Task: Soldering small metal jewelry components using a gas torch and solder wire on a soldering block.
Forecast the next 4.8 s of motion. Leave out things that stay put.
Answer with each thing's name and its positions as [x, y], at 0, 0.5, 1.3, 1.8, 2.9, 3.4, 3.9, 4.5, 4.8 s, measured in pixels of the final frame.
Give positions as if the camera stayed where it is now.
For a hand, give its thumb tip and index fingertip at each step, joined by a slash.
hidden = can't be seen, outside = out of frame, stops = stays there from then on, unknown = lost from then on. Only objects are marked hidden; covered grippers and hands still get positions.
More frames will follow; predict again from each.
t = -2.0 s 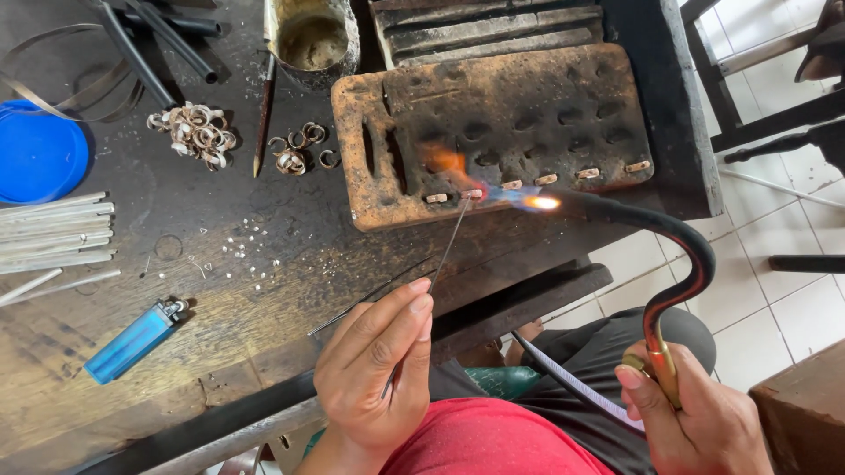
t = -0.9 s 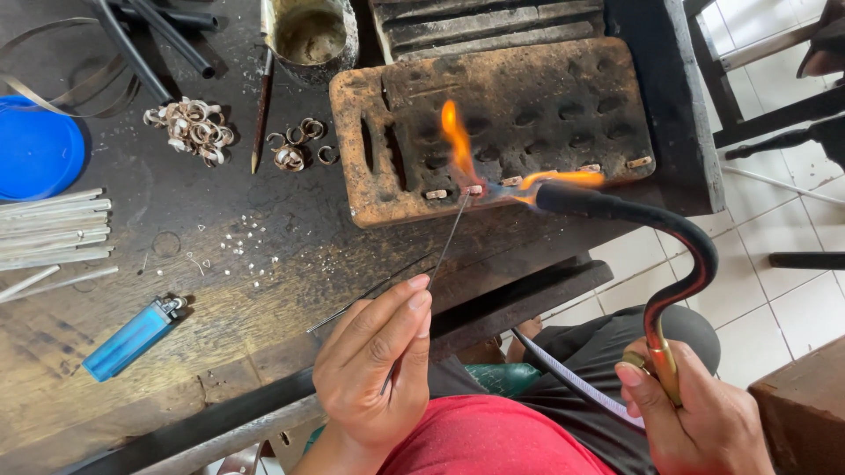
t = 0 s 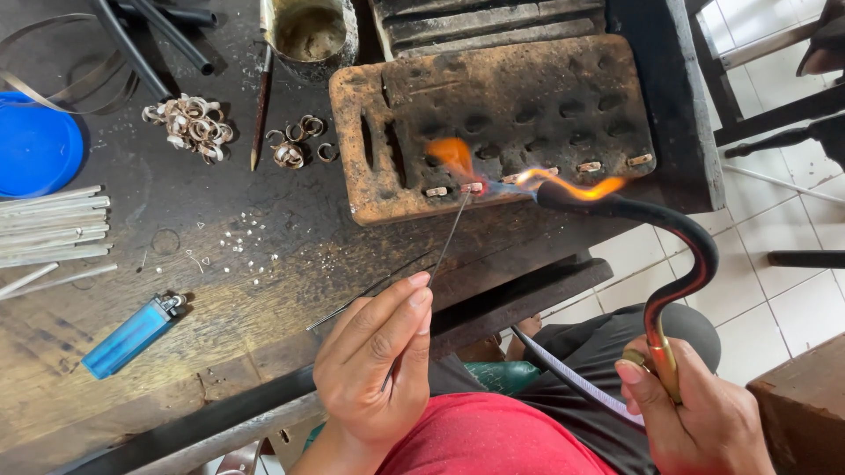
gas torch with curved neck: [702, 248] [793, 235] [764, 219] [764, 213] [676, 226] [670, 237] [662, 233] [657, 232] [701, 228]
thin metal soldering rod: [434, 272] [428, 276] [439, 284] [410, 296] [98, 320] [363, 297] [367, 288] [358, 301] [358, 303]
small silver ring: [471, 189] [471, 189] [471, 189] [455, 202] hidden hidden hidden hidden hidden
left hand: [427, 314]/[430, 298] [421, 318]/[420, 303] [437, 310]/[441, 296] [403, 327]/[405, 311] [121, 289]/[131, 256] [356, 326]/[357, 310] [358, 324]/[355, 308] [355, 329]/[352, 312] [355, 331]/[352, 312]
right hand: [631, 368]/[636, 371] [656, 358]/[652, 367] [647, 354]/[645, 350] [643, 353]/[642, 355] [636, 368]/[644, 371] [636, 376]/[651, 389] [628, 371]/[637, 381] [625, 373]/[633, 387] [637, 373]/[642, 369]

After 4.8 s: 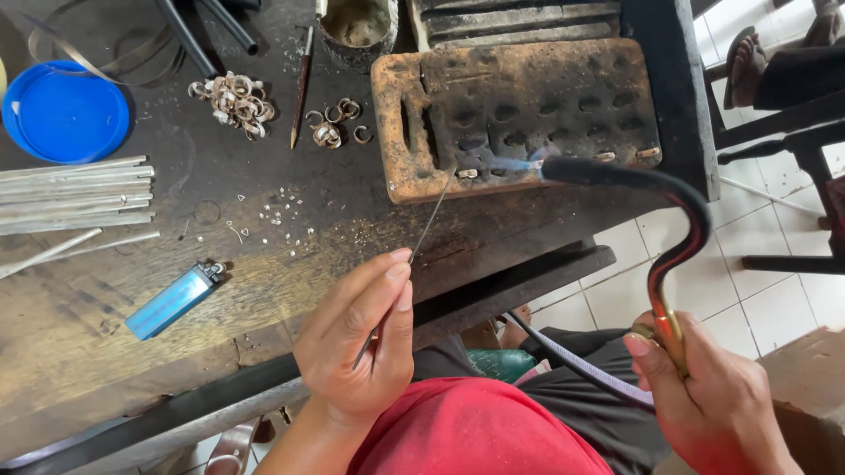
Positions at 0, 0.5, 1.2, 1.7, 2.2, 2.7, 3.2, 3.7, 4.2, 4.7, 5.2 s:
gas torch with curved neck: [698, 215] [664, 223] [751, 215] [668, 231] [692, 242] [671, 237] [679, 235] [671, 243] [670, 247] [717, 239] [753, 228]
thin metal soldering rod: [408, 264] [418, 260] [417, 260] [417, 264] [419, 259] [424, 260] stops
left hand: [403, 289]/[403, 272] [416, 285]/[412, 269] [414, 281]/[414, 268] [414, 282]/[415, 270] [416, 284]/[417, 272] [420, 283]/[421, 271] [423, 282]/[424, 270] stops
right hand: [639, 344]/[642, 342] [625, 342]/[630, 346] [657, 343]/[658, 336] [626, 350]/[628, 353] [635, 356]/[637, 342] [621, 348]/[626, 330] [626, 341]/[628, 326] [622, 345]/[628, 327] [623, 347]/[630, 329] [640, 344]/[643, 331] [649, 338]/[654, 326]

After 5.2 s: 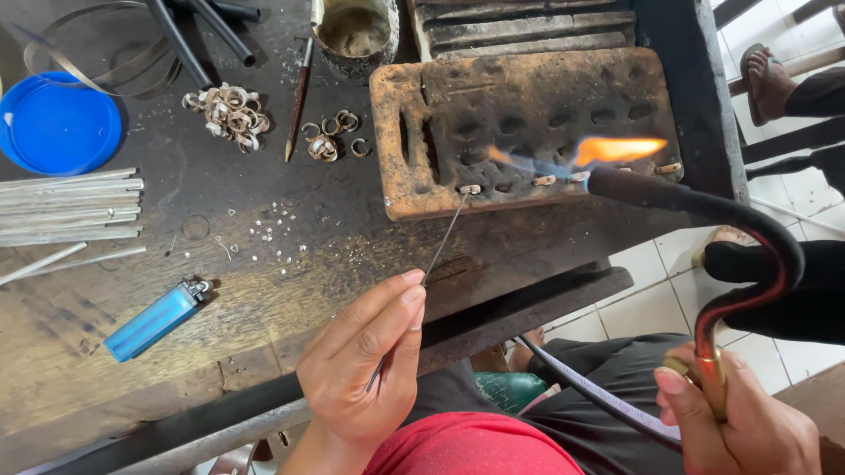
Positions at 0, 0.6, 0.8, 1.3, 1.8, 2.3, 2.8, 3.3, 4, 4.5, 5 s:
gas torch with curved neck: [788, 253] [801, 260] [693, 268] [788, 259] [727, 262] [696, 266] [693, 270] [713, 265] [698, 269] [786, 255] [704, 268]
right hand: [671, 372]/[676, 359] [672, 372]/[675, 360] [639, 382]/[643, 363] [670, 375]/[677, 360] [654, 378]/[658, 364] [642, 381]/[647, 361] [638, 382]/[645, 362] [649, 383]/[654, 362] [647, 385]/[651, 364] [680, 384]/[684, 365] [653, 389]/[664, 373]

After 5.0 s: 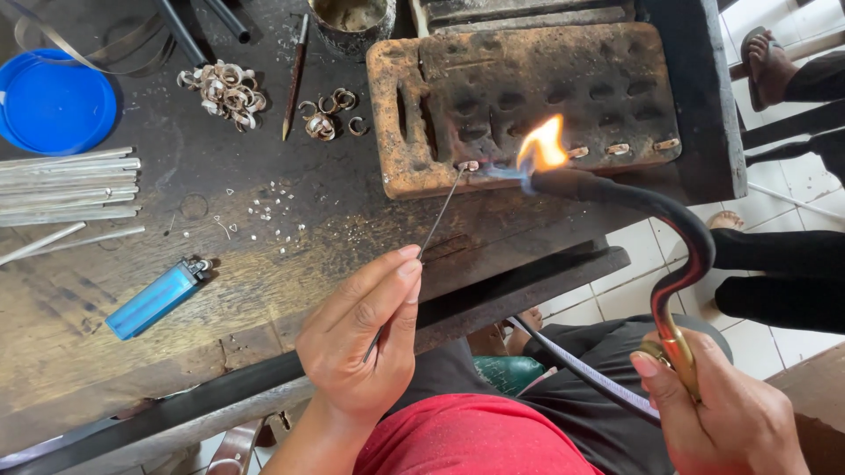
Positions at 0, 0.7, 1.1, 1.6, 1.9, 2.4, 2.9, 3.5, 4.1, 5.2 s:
gas torch with curved neck: [700, 244] [758, 236] [692, 247] [695, 244] [690, 243] [703, 244] [688, 246] [752, 234] [689, 246] [690, 242]
right hand: [648, 364]/[659, 349] [666, 358]/[673, 340] [643, 358]/[652, 334] [642, 354]/[647, 334] [642, 355]/[648, 335] [649, 356]/[656, 334] [637, 359]/[649, 332] [656, 350]/[658, 334] [635, 352]/[643, 333] [633, 350]/[641, 334]

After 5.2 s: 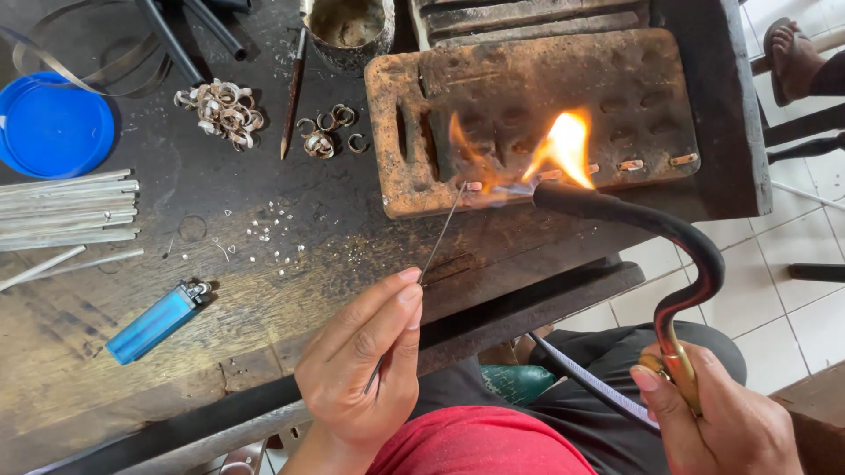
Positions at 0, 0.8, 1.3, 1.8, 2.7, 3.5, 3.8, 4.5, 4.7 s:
gas torch with curved neck: [709, 261] [714, 261] [715, 261] [714, 259] [803, 248] [712, 274] stops
right hand: [648, 375]/[656, 357] [649, 377]/[655, 359] [650, 375]/[656, 357] [650, 375]/[658, 355] [687, 371]/[688, 368] [657, 382]/[663, 364] [655, 378]/[661, 357] stops

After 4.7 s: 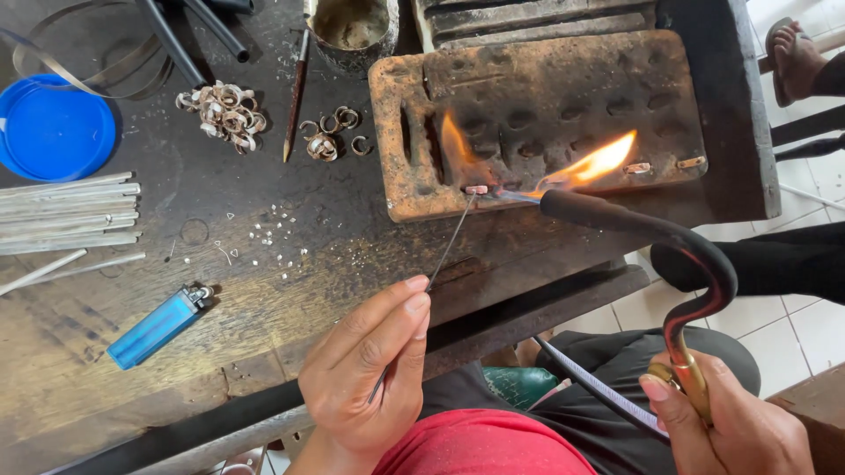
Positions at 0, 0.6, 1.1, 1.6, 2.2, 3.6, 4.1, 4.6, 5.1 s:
gas torch with curved neck: [721, 273] [720, 271] [720, 268] [718, 268] [725, 270] [796, 250] [807, 236] [775, 227] [834, 212]
thin metal soldering rod: [428, 288] [429, 285] [428, 285] [429, 285] [429, 286] [433, 288] [415, 285] [118, 221] [293, 271]
small silver ring: [475, 190] [475, 190] [475, 190] [475, 190] [475, 190] [475, 190] [465, 184] [202, 126] hidden
left hand: [424, 317]/[425, 304] [422, 316]/[427, 304] [423, 315]/[426, 302] [423, 315]/[426, 302] [423, 315]/[426, 302] [430, 315]/[430, 302] [410, 314]/[410, 302] [128, 217]/[125, 193] [276, 317]/[278, 291]
right hand: [658, 383]/[664, 361] [655, 381]/[662, 362] [657, 380]/[660, 364] [652, 381]/[657, 360] [652, 382]/[656, 365] [663, 366]/[657, 375] [665, 358]/[658, 359] [660, 344]/[651, 370] [700, 355]/[696, 353]

